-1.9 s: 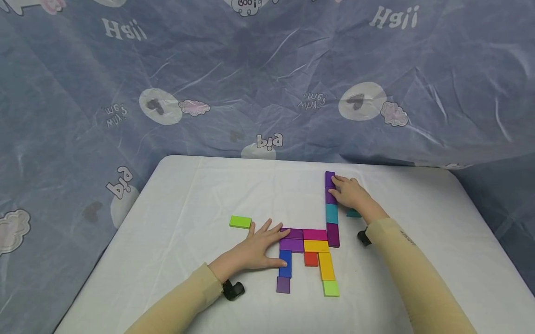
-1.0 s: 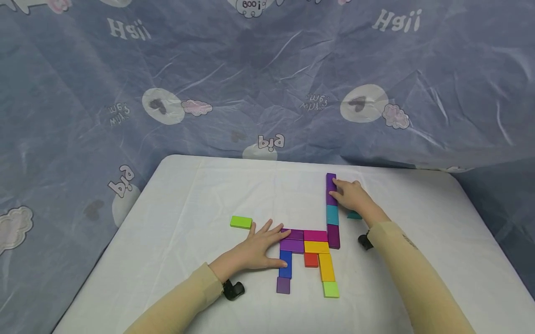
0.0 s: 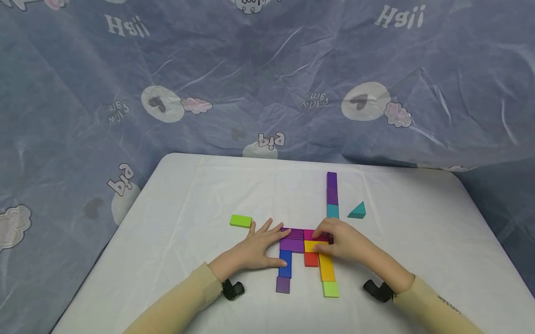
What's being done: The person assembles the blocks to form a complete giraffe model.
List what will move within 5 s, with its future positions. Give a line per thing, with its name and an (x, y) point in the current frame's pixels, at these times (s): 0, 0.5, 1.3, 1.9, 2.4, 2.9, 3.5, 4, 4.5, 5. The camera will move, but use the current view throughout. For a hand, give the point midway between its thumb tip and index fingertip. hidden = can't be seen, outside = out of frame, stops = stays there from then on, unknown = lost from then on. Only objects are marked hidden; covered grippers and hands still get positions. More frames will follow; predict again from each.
red square block: (311, 260) (311, 260) (311, 255) (333, 174) (346, 174) (343, 176) (336, 170) stops
right hand: (320, 244) (318, 264) (317, 256) (340, 176) (354, 174) (349, 178) (342, 174) (340, 173) (339, 174) (345, 177)

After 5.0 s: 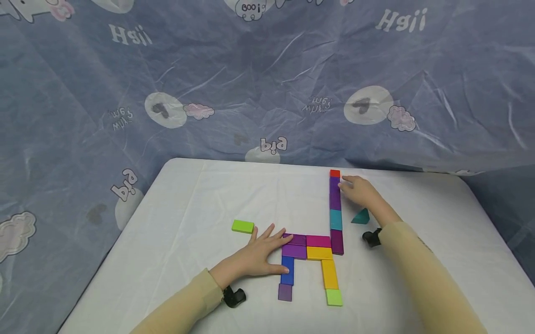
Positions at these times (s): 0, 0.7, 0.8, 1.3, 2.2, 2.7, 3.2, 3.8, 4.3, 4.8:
teal triangular block: (361, 217) (361, 219) (361, 220) (357, 217) (353, 205) (353, 183) (353, 183) (351, 179) (349, 177) (348, 176)
right hand: (348, 181) (365, 220) (365, 220) (363, 214) (359, 204) (362, 180) (369, 183) (365, 180) (365, 176) (364, 175)

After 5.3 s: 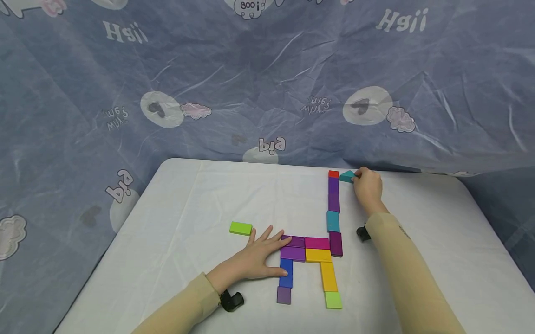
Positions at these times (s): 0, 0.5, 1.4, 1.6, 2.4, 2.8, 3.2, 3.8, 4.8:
right hand: (363, 176) (363, 175) (338, 222) (335, 226) (335, 227) (337, 229) (342, 242) stops

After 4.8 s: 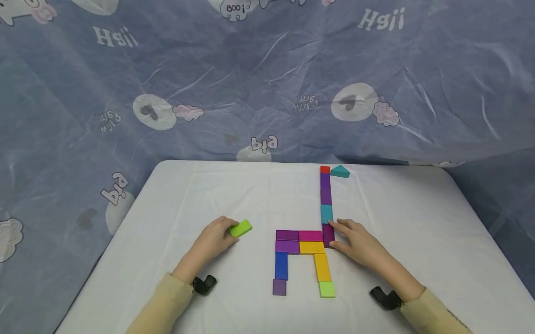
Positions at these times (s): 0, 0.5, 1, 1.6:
lime green rectangular block: (241, 228) (258, 239) (263, 240) hidden
left hand: (244, 233) (261, 245) (267, 246) unknown

